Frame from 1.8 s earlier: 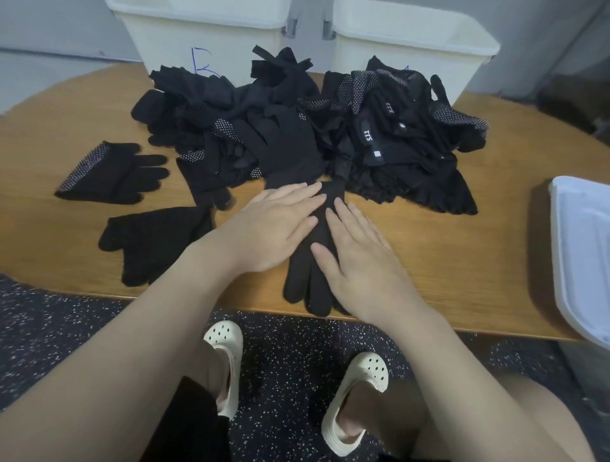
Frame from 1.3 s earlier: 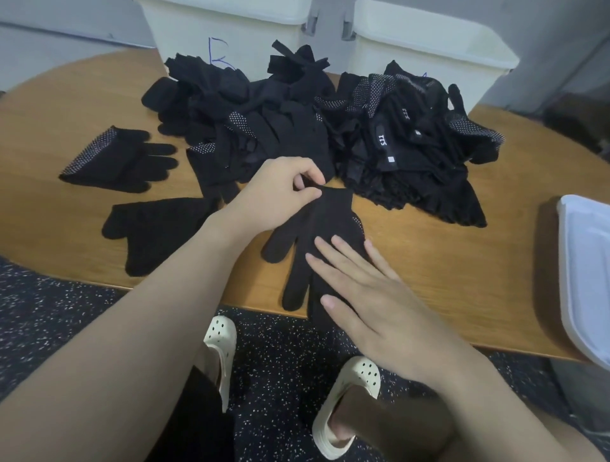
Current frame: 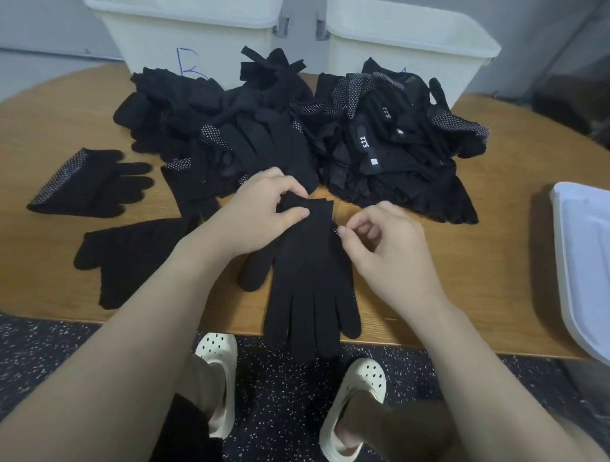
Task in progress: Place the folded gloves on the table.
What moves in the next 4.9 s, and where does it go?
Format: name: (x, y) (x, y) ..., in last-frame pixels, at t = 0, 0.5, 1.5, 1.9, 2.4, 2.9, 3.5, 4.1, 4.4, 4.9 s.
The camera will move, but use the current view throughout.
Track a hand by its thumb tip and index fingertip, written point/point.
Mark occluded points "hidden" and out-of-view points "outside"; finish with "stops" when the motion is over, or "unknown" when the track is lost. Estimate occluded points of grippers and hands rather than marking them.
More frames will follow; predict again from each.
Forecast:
pair of black gloves: (307, 271) (307, 271) (310, 264) (292, 261) (286, 255) (297, 258) (316, 276) (319, 279) (321, 278) (316, 272)
left hand: (306, 209)/(307, 196) (304, 209)/(310, 198) (303, 195)/(295, 196) (297, 192)/(288, 196) (297, 210)/(293, 170) (286, 226)/(294, 214) (314, 288)/(320, 264) (297, 291)/(307, 275) (307, 299)/(312, 285) (305, 280)/(299, 236)
right hand: (342, 229)/(349, 234) (330, 232)/(338, 243) (339, 231)/(343, 232) (286, 287)/(268, 247) (277, 312)/(280, 254) (329, 266)/(321, 255) (339, 276)/(335, 258) (336, 299)/(333, 254) (332, 306)/(332, 252) (344, 271)/(323, 237)

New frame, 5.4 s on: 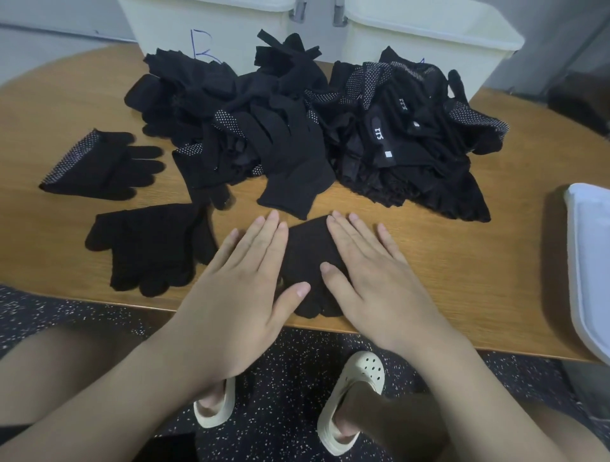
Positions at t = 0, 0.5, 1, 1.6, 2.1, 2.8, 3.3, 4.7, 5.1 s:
pair of black gloves: (307, 262) (310, 262) (306, 261) (166, 244) (155, 236) (156, 234) (148, 237) stops
black glove with white dots: (102, 167) (102, 167) (102, 167) (102, 167) (102, 167) (102, 167) (102, 167) (89, 124) (370, 173)
left hand: (303, 281)/(282, 223) (303, 248)/(285, 227) (290, 234)/(284, 222) (118, 214)/(125, 217) (102, 212)/(104, 214) (82, 205)/(79, 197) (128, 245)/(125, 194) (80, 88)/(84, 87) (364, 187)/(376, 169)
right hand: (329, 259)/(328, 210) (320, 230)/(315, 204) (324, 239)/(326, 242) (196, 220)/(190, 219) (166, 203)/(177, 205) (176, 194)/(187, 178) (143, 236)/(142, 185) (199, 201)/(217, 142) (338, 222)/(344, 173)

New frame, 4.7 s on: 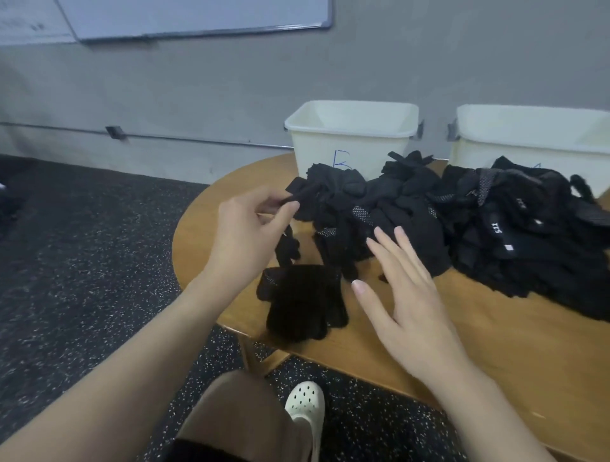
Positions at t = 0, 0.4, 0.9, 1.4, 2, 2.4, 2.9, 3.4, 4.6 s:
black glove with white dots: (290, 221) (509, 272) (555, 333) (468, 350) (475, 338) (461, 340) (460, 340) (513, 407) (513, 407)
black glove with white dots: (417, 231) (417, 231) (417, 231) (417, 231) (417, 231) (417, 231) (417, 231) (417, 231) (428, 286)
left hand: (292, 202)/(293, 200) (503, 284)/(514, 271) (528, 307)/(501, 322) (437, 309)/(434, 310) (434, 323)/(427, 289) (467, 342)/(457, 291) (462, 361)/(452, 291) (395, 293)/(402, 274) (410, 254)/(415, 255)
right hand: (356, 278)/(367, 235) (479, 309)/(476, 267) (594, 304)/(573, 327) (484, 300)/(512, 329) (490, 286)/(487, 290) (466, 321)/(460, 290) (453, 334)/(470, 288) (444, 301)/(461, 259) (468, 245)/(454, 242)

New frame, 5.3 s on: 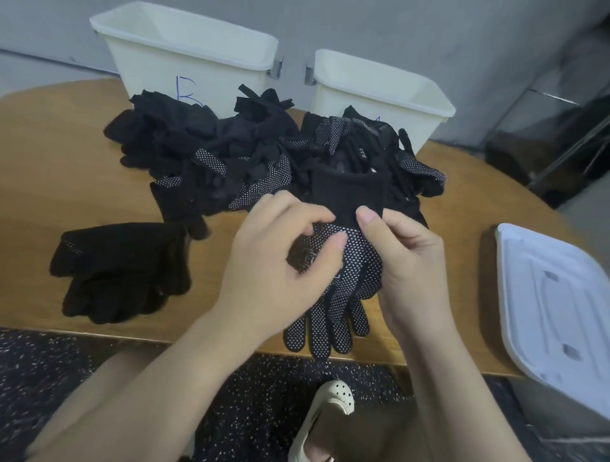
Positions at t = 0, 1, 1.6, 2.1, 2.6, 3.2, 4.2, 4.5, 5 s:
black glove with white dots: (341, 246) (310, 229) (318, 279) (316, 270) (315, 273) (315, 279) (321, 284) (323, 283) (327, 281)
left hand: (335, 229)/(327, 215) (296, 204)/(312, 195) (309, 245)/(319, 239) (311, 232)/(314, 241) (291, 236)/(290, 242) (285, 242)/(282, 242) (307, 253)/(319, 228) (310, 262)/(319, 229) (321, 276)/(317, 231)
right hand: (359, 216)/(352, 222) (350, 209)/(335, 225) (343, 252)/(337, 248) (334, 240)/(331, 244) (328, 240)/(328, 233) (328, 244)/(330, 233) (331, 240)/(338, 234) (337, 262)/(341, 248) (358, 283)/(365, 292)

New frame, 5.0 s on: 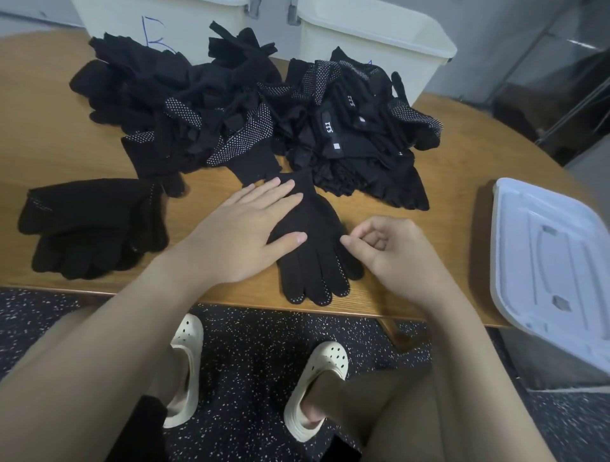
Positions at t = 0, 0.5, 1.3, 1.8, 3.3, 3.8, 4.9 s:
black glove with white dots: (315, 246) (315, 246) (315, 246) (315, 246) (290, 235) (302, 239) (291, 215)
black glove with white dots: (313, 238) (310, 237) (315, 233) (315, 232) (288, 232) (301, 235) (289, 213)
left hand: (303, 231)/(301, 186) (306, 238)/(302, 190) (323, 245)/(333, 208) (320, 237)/(330, 204) (261, 190)/(263, 181) (264, 194)/(258, 191) (258, 173)/(247, 163)
right hand: (343, 238)/(350, 247) (347, 242)/(359, 250) (337, 263)/(344, 273) (341, 263)/(350, 269) (283, 224)/(288, 200) (289, 234)/(319, 195) (315, 245)/(335, 202)

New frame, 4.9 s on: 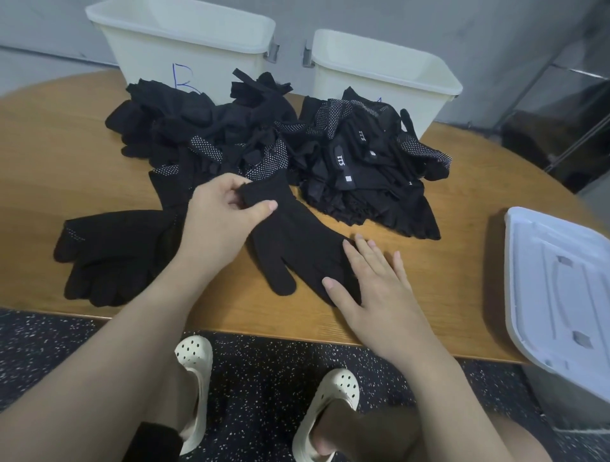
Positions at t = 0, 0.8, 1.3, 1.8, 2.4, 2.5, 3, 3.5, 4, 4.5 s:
black glove with white dots: (305, 248) (338, 261) (338, 261) (327, 260) (321, 257) (322, 257) (312, 265) (257, 249) (137, 237) (123, 240)
black glove with white dots: (303, 243) (337, 257) (337, 258) (326, 257) (319, 254) (320, 254) (310, 261) (253, 246) (129, 234) (115, 237)
left hand: (274, 206)/(264, 196) (332, 267)/(344, 242) (325, 274)/(339, 256) (314, 242)/(328, 216) (312, 264)/(303, 213) (304, 249)/(298, 216) (300, 264)/(290, 253) (231, 227)/(233, 208) (101, 231)/(97, 207) (81, 224)/(82, 214)
right hand: (328, 276)/(347, 233) (324, 277)/(351, 233) (331, 281)/(368, 234) (332, 286)/(335, 236) (349, 273)/(343, 241) (346, 258)/(345, 224) (297, 261)/(307, 204) (270, 233)/(267, 225) (123, 201)/(182, 220) (132, 223)/(168, 234)

